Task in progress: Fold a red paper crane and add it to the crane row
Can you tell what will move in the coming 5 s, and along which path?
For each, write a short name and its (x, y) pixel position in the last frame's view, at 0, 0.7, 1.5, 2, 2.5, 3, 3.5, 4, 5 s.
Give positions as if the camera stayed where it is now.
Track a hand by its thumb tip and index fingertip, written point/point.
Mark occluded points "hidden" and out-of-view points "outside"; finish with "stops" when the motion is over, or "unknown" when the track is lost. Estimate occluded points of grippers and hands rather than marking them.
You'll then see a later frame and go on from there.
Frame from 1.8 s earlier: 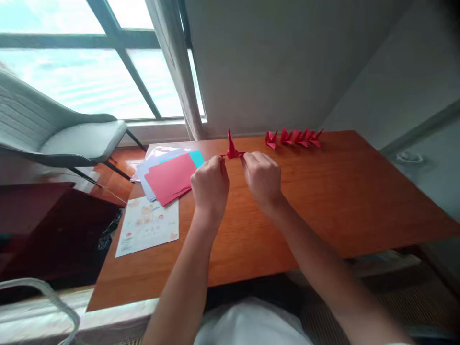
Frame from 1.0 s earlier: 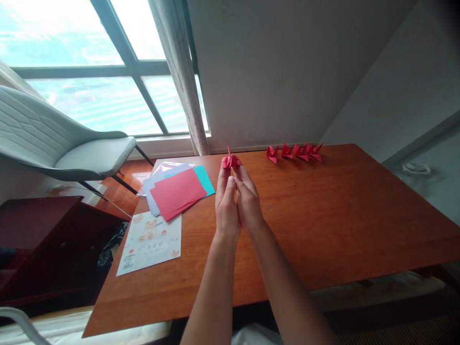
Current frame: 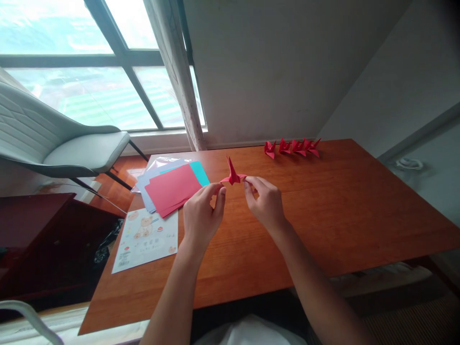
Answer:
red paper crane: (234, 177) (234, 185) (228, 184) (228, 183) (234, 187) (229, 189) (231, 189) (237, 190) (240, 184)
left hand: (225, 192)/(224, 191) (221, 183)/(228, 190) (226, 191)/(224, 194) (225, 188)/(224, 192) (237, 206)/(230, 190) (238, 199)/(238, 200) (242, 201)/(243, 201) (243, 201)/(243, 202) (244, 205)/(241, 205)
right hand: (247, 185)/(240, 182) (252, 193)/(238, 184) (240, 176)/(238, 173) (243, 177)/(239, 175) (249, 185)/(243, 188) (245, 192)/(243, 204) (244, 196)/(240, 199) (244, 198)/(244, 204) (243, 198)/(242, 201)

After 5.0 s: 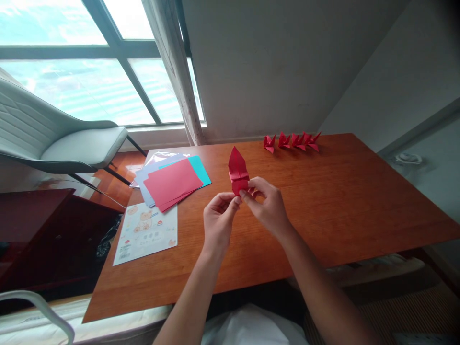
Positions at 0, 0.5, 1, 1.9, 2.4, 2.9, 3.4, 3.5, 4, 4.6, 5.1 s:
red paper crane: (239, 177) (237, 202) (241, 203) (240, 207) (244, 206) (244, 205) (244, 214) (244, 215) (244, 214) stops
left hand: (243, 198)/(239, 198) (224, 193)/(234, 202) (236, 211)/(233, 220) (222, 205)/(222, 206) (227, 205)/(230, 204) (227, 205)/(228, 204) (228, 207)/(228, 209) (228, 207)/(227, 209) (227, 207)/(226, 210) (230, 204)/(226, 208) (233, 205)/(231, 209)
right hand: (241, 192)/(240, 194) (253, 196)/(242, 194) (256, 197)/(246, 194) (257, 203)/(257, 204) (261, 203)/(261, 199) (263, 201)/(263, 203) (255, 204)/(257, 204) (255, 203)/(258, 204) (261, 200)/(261, 202) (263, 198)/(260, 206) (260, 201)/(257, 206)

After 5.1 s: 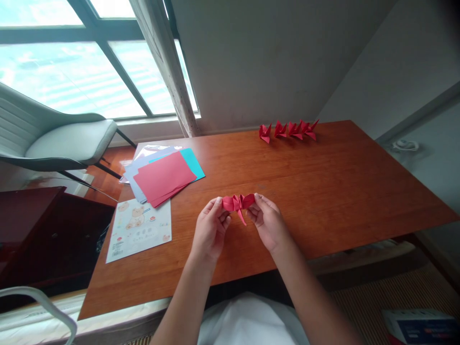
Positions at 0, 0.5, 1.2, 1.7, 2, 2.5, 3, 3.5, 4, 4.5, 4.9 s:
red paper crane: (238, 203) (240, 201) (241, 201) (239, 202) (239, 204) (238, 204) (239, 205) (243, 200) (247, 201) stops
left hand: (226, 199)/(224, 202) (223, 198)/(224, 198) (223, 200)/(225, 199) (222, 200)/(224, 200) (222, 200)/(223, 202) (225, 200)/(226, 196) (225, 204)/(226, 194) (229, 199)/(226, 197) (237, 207)/(235, 195) (234, 208)/(236, 200) (231, 207)/(232, 202)
right hand: (254, 193)/(252, 198) (254, 194)/(252, 194) (251, 195)/(253, 194) (249, 196)/(250, 197) (249, 196)/(249, 200) (248, 197)/(249, 198) (248, 201)/(251, 194) (256, 191)/(255, 188) (259, 186)/(260, 181) (264, 201)/(259, 199) (261, 204)/(255, 199)

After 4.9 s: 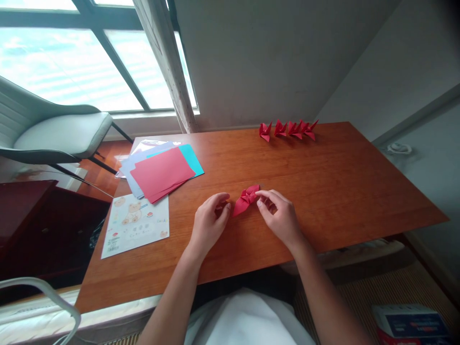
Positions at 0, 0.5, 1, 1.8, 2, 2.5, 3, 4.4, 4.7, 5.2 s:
red paper crane: (247, 197) (243, 198) (242, 199) (244, 198) (243, 196) (234, 187) (237, 190) (237, 198) (241, 197) (253, 198)
left hand: (230, 204)/(231, 200) (238, 212)/(236, 201) (229, 205)/(229, 197) (233, 207)/(235, 198) (237, 207)/(234, 199) (233, 199)/(231, 198) (234, 203)/(238, 197) (237, 209)/(248, 202) (239, 209)/(250, 204) (248, 201)/(254, 197)
right hand: (260, 201)/(254, 196) (252, 200)/(247, 199) (264, 200)/(257, 193) (257, 196)/(252, 186) (258, 192)/(250, 187) (240, 214)/(238, 214) (239, 212)/(237, 212) (249, 209)/(245, 208) (249, 209)/(248, 208) (253, 206)/(252, 206)

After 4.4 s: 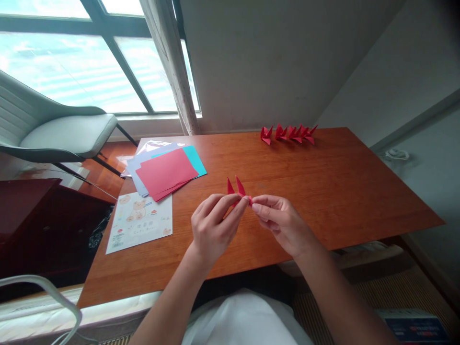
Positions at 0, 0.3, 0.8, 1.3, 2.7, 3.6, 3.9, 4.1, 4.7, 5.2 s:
red paper crane: (240, 196) (244, 195) (255, 197) (256, 209) (240, 186) (251, 192) (256, 193) (257, 192) (250, 194) (250, 198)
left hand: (240, 207)/(250, 200) (242, 207)/(253, 202) (250, 199)/(256, 196) (253, 203)/(256, 205) (236, 196)/(244, 191) (244, 201)/(252, 197) (245, 203)/(254, 200) (246, 203)/(253, 199) (243, 206)/(249, 198) (250, 210)/(249, 210)
right hand: (251, 206)/(248, 206) (252, 206)/(250, 205) (255, 204)/(254, 204) (254, 203)/(253, 202) (258, 200)/(254, 202) (253, 205)/(253, 200) (253, 213)/(252, 207) (254, 211)/(253, 207) (260, 203)/(251, 199) (256, 206)/(250, 204)

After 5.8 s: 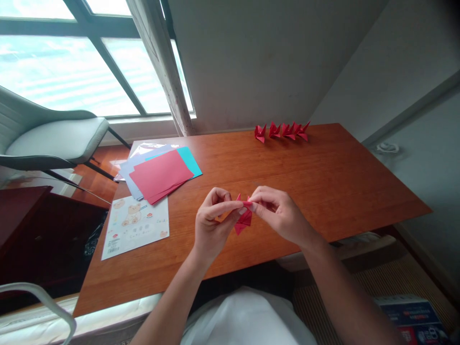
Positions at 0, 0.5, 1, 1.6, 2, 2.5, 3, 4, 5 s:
red paper crane: (244, 214) (247, 190) (236, 202) (239, 217) (249, 215) (244, 206) (242, 212) (250, 227) (250, 219)
left hand: (244, 210)/(247, 205) (226, 199)/(233, 203) (229, 190)/(234, 197) (243, 200)/(242, 207) (247, 208)/(246, 205) (241, 198)/(244, 195) (244, 201)/(242, 200) (257, 211)/(252, 216) (258, 214)/(252, 219)
right hand: (249, 205)/(247, 215) (256, 201)/(245, 195) (253, 219)/(241, 211) (255, 192)/(239, 188) (260, 203)/(240, 201) (266, 230)/(243, 194) (266, 206)/(249, 185) (253, 202)/(256, 210) (251, 203)/(255, 215)

